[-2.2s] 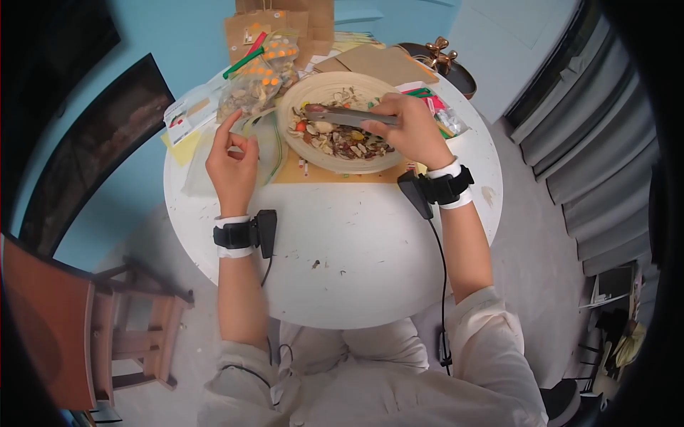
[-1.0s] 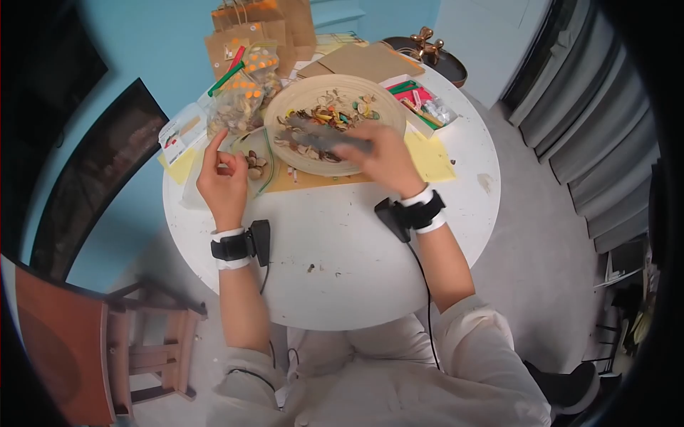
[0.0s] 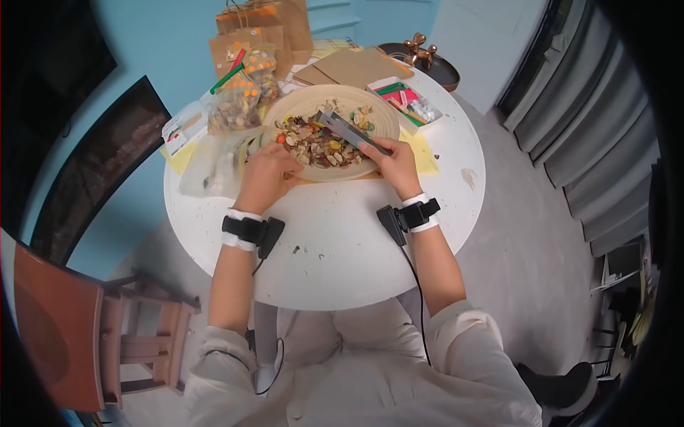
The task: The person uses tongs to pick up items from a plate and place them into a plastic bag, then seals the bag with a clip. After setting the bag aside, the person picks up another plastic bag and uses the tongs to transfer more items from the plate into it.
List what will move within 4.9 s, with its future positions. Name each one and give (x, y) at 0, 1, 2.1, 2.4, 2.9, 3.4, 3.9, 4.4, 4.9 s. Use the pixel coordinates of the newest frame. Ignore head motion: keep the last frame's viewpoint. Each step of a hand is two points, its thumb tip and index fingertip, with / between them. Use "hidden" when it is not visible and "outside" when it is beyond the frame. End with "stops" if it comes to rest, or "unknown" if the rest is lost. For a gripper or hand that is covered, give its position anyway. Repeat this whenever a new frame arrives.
metal tongs: (354, 133) (375, 154) (341, 131) (325, 156) (303, 129) (325, 139) (340, 148) (292, 136) (327, 141)
clear zip bag with green seal: (222, 165) (218, 173) (236, 158) stops
round bamboo plate of potpourri: (330, 132) (326, 161) stops
left hand: (293, 177)/(297, 170) (215, 144)/(211, 131) (227, 138)/(224, 129) (229, 137)/(226, 129) (226, 138)/(223, 129) (224, 139)/(221, 131) (229, 141)/(226, 132) (224, 140)/(221, 132) (235, 144)/(234, 134)
right hand: (361, 146)/(364, 146) (381, 168)/(387, 168) (349, 140)/(359, 123) (340, 164)/(342, 153) (325, 133)/(327, 122) (338, 148)/(347, 132) (354, 157)/(361, 146) (309, 141)/(315, 129) (342, 150)/(350, 138)

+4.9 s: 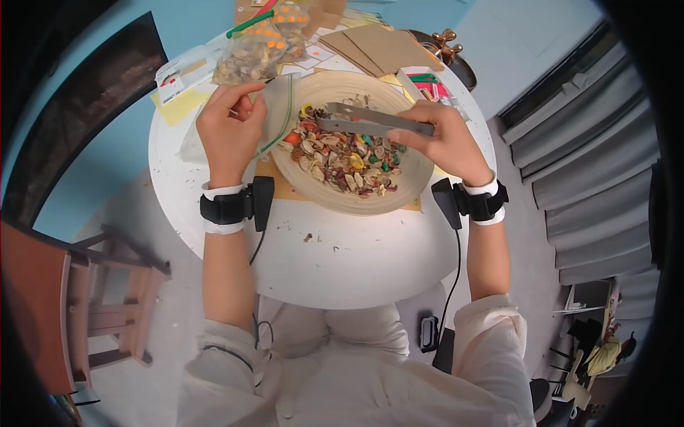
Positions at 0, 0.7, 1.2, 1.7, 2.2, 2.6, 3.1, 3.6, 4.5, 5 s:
metal tongs: (374, 122) (380, 150) (311, 117) (393, 157) (387, 166) (343, 116) (376, 128) (395, 171) (353, 120) (365, 117)
left hand: (258, 100)/(260, 87) (261, 99)/(266, 90) (251, 94)/(245, 73) (253, 97)/(252, 76) (259, 97)/(257, 79) (254, 96)/(251, 76) (256, 97)/(254, 76) (264, 99)/(264, 81) (255, 94)/(254, 80) (256, 95)/(255, 80)
right hand: (392, 137)/(399, 125) (397, 162)/(400, 151) (327, 132)/(335, 117) (407, 174)/(412, 160) (401, 181)/(403, 172) (363, 136)/(367, 124) (393, 148)/(399, 134) (410, 189)/(417, 178) (365, 136)/(377, 128) (379, 132)/(385, 122)

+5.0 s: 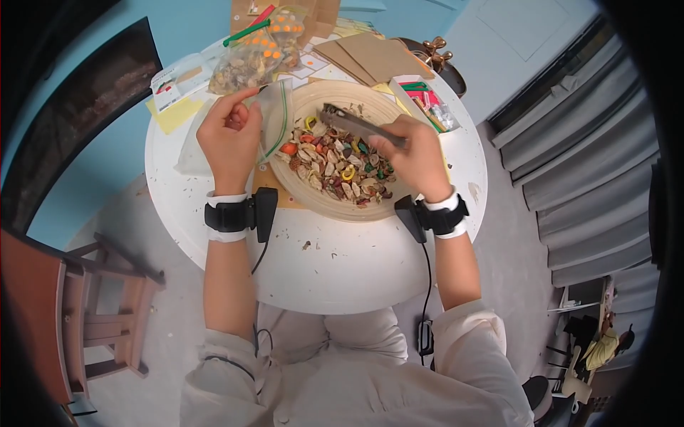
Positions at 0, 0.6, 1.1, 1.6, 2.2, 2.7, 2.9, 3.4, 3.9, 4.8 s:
metal tongs: (361, 127) (355, 121) (354, 143) (369, 130) (371, 121) (364, 141) (378, 141) (299, 121) (339, 135) (382, 173)
left hand: (256, 104)/(255, 90) (256, 105)/(255, 89) (263, 108)/(263, 93) (260, 107)/(260, 90) (257, 105)/(254, 87) (261, 108)/(260, 91) (260, 107)/(259, 90) (251, 104)/(248, 87) (246, 101)/(240, 82) (269, 115)/(275, 88)
right hand: (376, 141)/(381, 132) (367, 139)/(380, 132) (366, 159)/(373, 153) (387, 149)/(393, 147) (383, 136)/(392, 129) (376, 152)/(383, 147) (387, 155)/(392, 150) (314, 135)/(327, 127) (354, 145)/(369, 140) (395, 189)/(404, 181)

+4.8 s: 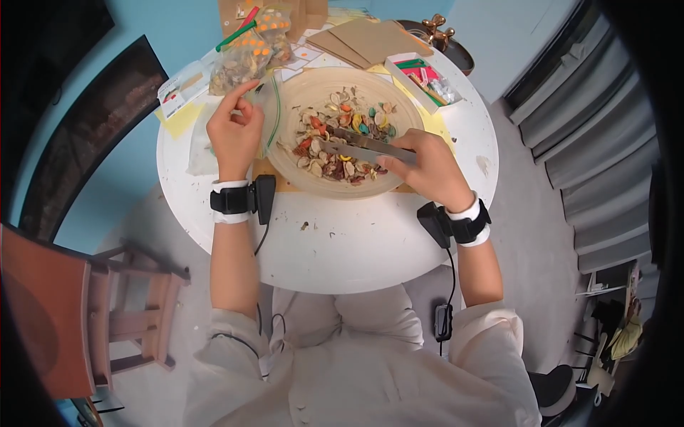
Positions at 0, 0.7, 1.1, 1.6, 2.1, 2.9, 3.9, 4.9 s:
metal tongs: (369, 148) (351, 157) (356, 160) (353, 152) (351, 144) (201, 116) (266, 120) outside
clear zip bag with green seal: (239, 126) (240, 124) (238, 121) (235, 122) (254, 94) (234, 136) (386, 40) (417, 46)
left hand: (255, 107)/(256, 82) (257, 107)/(257, 85) (259, 109)/(258, 85) (240, 139)/(236, 108) (309, 161)/(327, 118) (228, 129)/(204, 103) (282, 140)/(272, 127) (375, 24)/(370, 3)
right hand: (381, 162)/(393, 154) (362, 175)/(373, 169) (361, 177)/(377, 165) (367, 172)/(377, 160) (363, 162)/(366, 137) (246, 117)/(238, 110) (399, 34)/(403, 32) (417, 40)/(419, 39)

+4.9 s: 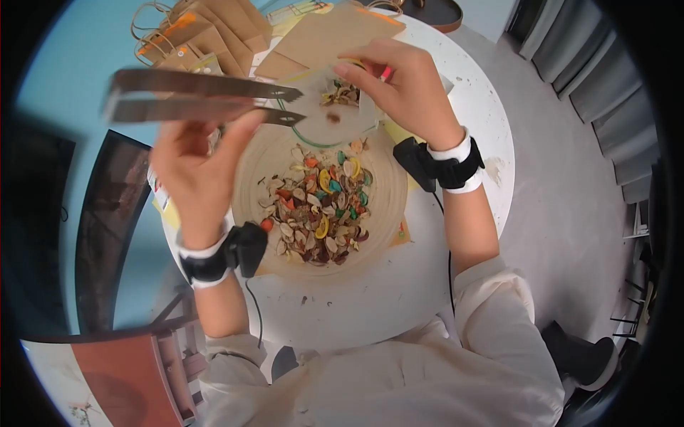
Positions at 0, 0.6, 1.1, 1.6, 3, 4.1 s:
metal tongs: (203, 98) (254, 185) (246, 173) (276, 169) (230, 136) (256, 55)
clear zip bag with green seal: (333, 104) (331, 119) (356, 107) (362, 111) (356, 103) (374, 98)
left hand: (254, 118)/(230, 91) (274, 207)/(263, 190) (268, 191)/(257, 179) (303, 197)/(295, 181) (259, 151)/(238, 133) (305, 67)/(268, 43)
right hand: (342, 73)/(348, 62) (352, 76)/(350, 63) (381, 89)/(384, 59) (396, 83)/(373, 53) (394, 108)/(382, 74) (402, 111)/(387, 64)

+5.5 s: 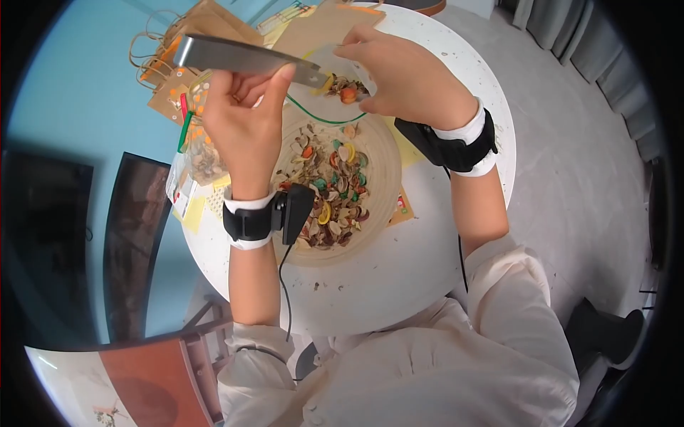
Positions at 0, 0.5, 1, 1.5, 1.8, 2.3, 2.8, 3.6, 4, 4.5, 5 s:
metal tongs: (251, 60) (271, 145) (273, 128) (263, 57) (232, 141) (294, 131) (202, 159) (263, 166) (285, 165) (287, 154) (241, 179)
clear zip bag with green seal: (333, 86) (329, 87) (335, 83) (334, 81) (316, 93) (320, 104) (316, 109) (321, 109) (309, 116) (311, 118) (320, 115)
left hand: (286, 75)/(255, 58) (297, 151)/(279, 142) (300, 145)/(286, 145) (294, 77)/(267, 78) (262, 141)/(237, 133) (316, 143)/(298, 142) (223, 152)/(207, 149) (285, 178)/(268, 164) (300, 181)/(292, 166) (306, 172)/(294, 156) (268, 188)/(249, 170)
right hand: (367, 87)/(348, 55) (370, 90)/(347, 54) (379, 83)/(353, 48) (354, 63)/(345, 53) (348, 76)/(326, 63) (357, 87)/(333, 72) (353, 100)/(329, 81) (353, 94)/(329, 72) (335, 106)/(316, 82) (341, 107)/(317, 81) (354, 106)/(332, 81)

